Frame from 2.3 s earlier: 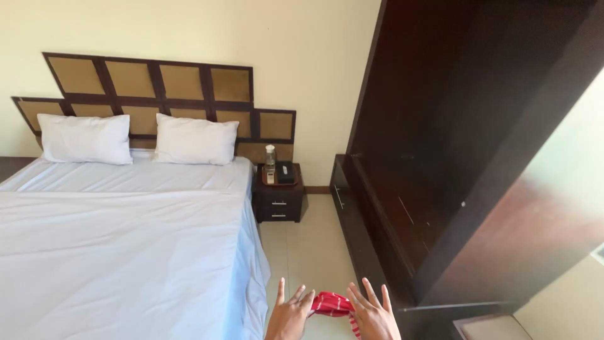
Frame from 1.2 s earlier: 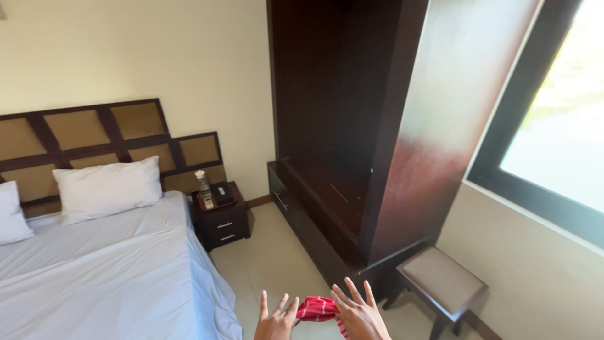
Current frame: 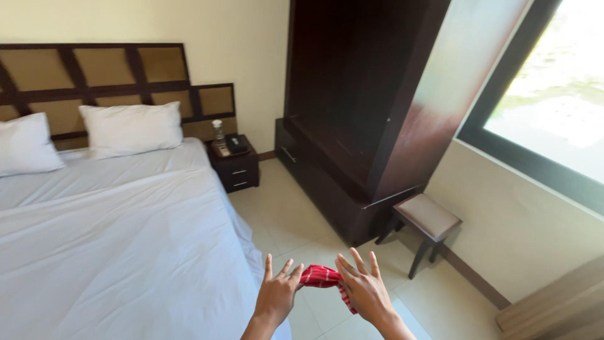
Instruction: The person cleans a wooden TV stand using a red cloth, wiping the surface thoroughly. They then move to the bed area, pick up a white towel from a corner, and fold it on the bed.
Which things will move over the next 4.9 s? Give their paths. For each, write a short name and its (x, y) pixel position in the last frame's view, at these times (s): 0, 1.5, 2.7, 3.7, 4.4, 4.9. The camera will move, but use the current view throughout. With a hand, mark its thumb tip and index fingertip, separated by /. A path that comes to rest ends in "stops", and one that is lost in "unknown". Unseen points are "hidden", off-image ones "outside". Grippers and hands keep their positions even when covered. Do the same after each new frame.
red checked cloth: (322, 277) outside outside outside outside outside
left hand: (291, 281)/(299, 264) outside outside outside outside outside
right hand: (342, 282)/(337, 258) outside outside outside outside outside

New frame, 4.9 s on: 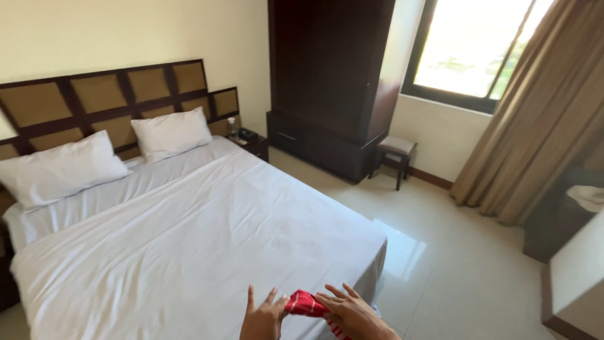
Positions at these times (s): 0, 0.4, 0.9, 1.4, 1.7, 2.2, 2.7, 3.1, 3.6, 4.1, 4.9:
red checked cloth: (306, 304) (341, 338) outside outside outside outside outside outside outside outside outside
left hand: (284, 311)/(287, 296) (305, 329)/(320, 327) outside outside outside outside outside outside outside outside outside
right hand: (326, 315)/(314, 295) outside outside outside outside outside outside outside outside outside outside

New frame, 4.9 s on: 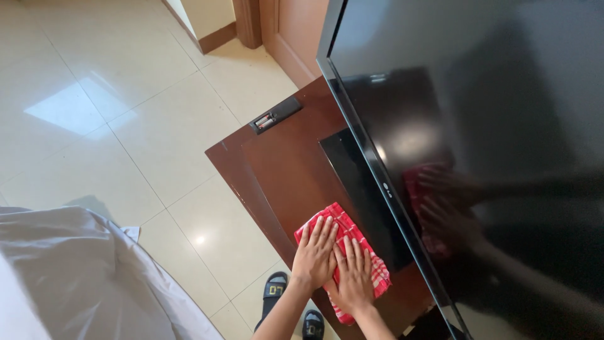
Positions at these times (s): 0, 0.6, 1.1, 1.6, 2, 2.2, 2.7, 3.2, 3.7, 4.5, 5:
red checked cloth: (342, 253) (337, 245) (329, 243) (317, 225) (291, 222) (289, 213) (258, 191) (244, 235) (239, 253) (269, 255) (291, 216)
left hand: (334, 251)/(333, 223) (333, 238)/(333, 211) (325, 237)/(325, 209) (317, 217)/(319, 191) (292, 219)/(296, 192) (285, 212)/(293, 185) (250, 188)/(256, 163) (231, 230)/(239, 203) (216, 244)/(245, 217) (254, 252)/(269, 243) (279, 243)/(302, 221)
right hand: (322, 274)/(339, 242) (322, 258)/(337, 230) (320, 260)/(330, 229) (313, 236)/(328, 214) (289, 241)/(306, 220) (279, 233)/(298, 213) (247, 206)/(271, 187) (249, 256)/(273, 242) (241, 267)/(273, 267) (276, 273)/(288, 269) (286, 239)/(312, 227)

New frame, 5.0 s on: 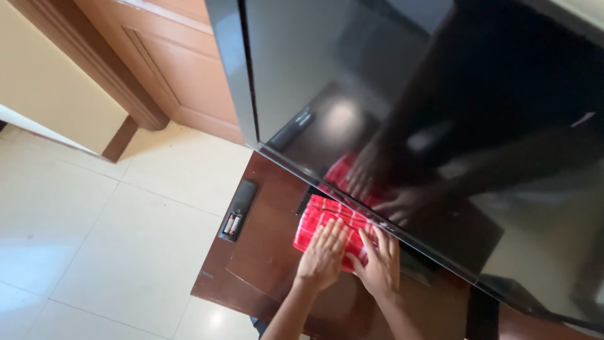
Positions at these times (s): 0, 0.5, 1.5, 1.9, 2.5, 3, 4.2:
red checked cloth: (338, 231) (354, 193) (318, 174) (304, 219) (319, 271) (363, 298) (345, 255)
left hand: (345, 260)/(349, 227) (348, 200)/(339, 175) (318, 187)/(305, 166) (301, 230)/(285, 210) (314, 283)/(299, 261) (358, 310)/(342, 283) (339, 266)/(318, 246)
right hand: (350, 254)/(363, 227) (354, 213)/(372, 191) (323, 185)/(330, 162) (310, 233)/(315, 206) (326, 289)/(335, 259) (368, 320)/(382, 291) (353, 277)/(356, 250)

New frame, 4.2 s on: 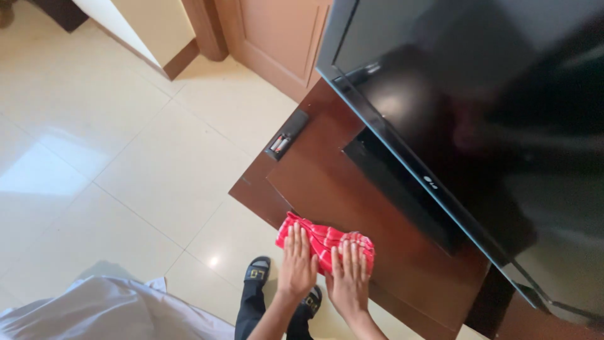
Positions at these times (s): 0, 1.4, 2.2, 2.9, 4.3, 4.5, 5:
red checked cloth: (325, 246) (309, 223) (366, 269) (352, 268) (321, 254) (317, 272) (325, 298)
left hand: (315, 255)/(302, 229) (308, 231)/(303, 206) (363, 281)/(358, 254) (333, 268)/(340, 252) (300, 254)/(307, 237) (296, 275)/(303, 256) (307, 303)/(309, 286)
right hand: (326, 269)/(337, 245) (302, 252)/(316, 234) (372, 296)/(380, 276) (363, 289)/(365, 273) (329, 280)/(331, 260) (325, 296)/(329, 278) (342, 312)/(341, 305)

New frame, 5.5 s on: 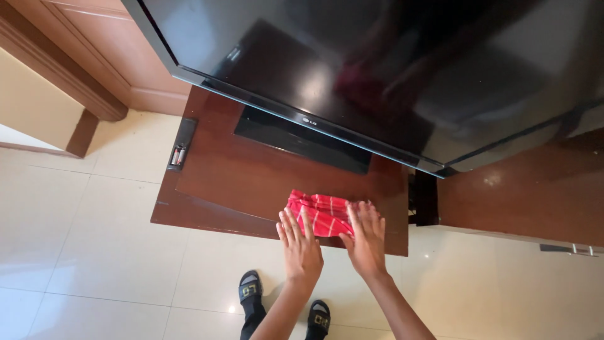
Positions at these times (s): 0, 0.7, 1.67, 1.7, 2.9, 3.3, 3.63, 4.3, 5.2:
red checked cloth: (327, 215) (322, 207) (319, 204) (319, 201) (311, 150) (309, 136) (307, 129) (316, 121) (331, 14)
left hand: (315, 240)/(302, 210) (315, 225)/(312, 203) (310, 217)/(307, 196) (310, 214)/(307, 194) (308, 170)/(300, 144) (305, 154)/(295, 129) (304, 148)/(295, 122) (311, 135)/(303, 107) (322, 36)/outside
right hand: (343, 233)/(351, 205) (350, 201)/(347, 190) (335, 203)/(340, 197) (335, 202)/(341, 194) (315, 167)/(338, 138) (315, 152)/(337, 124) (312, 148)/(334, 121) (319, 138)/(343, 115) (333, 30)/outside

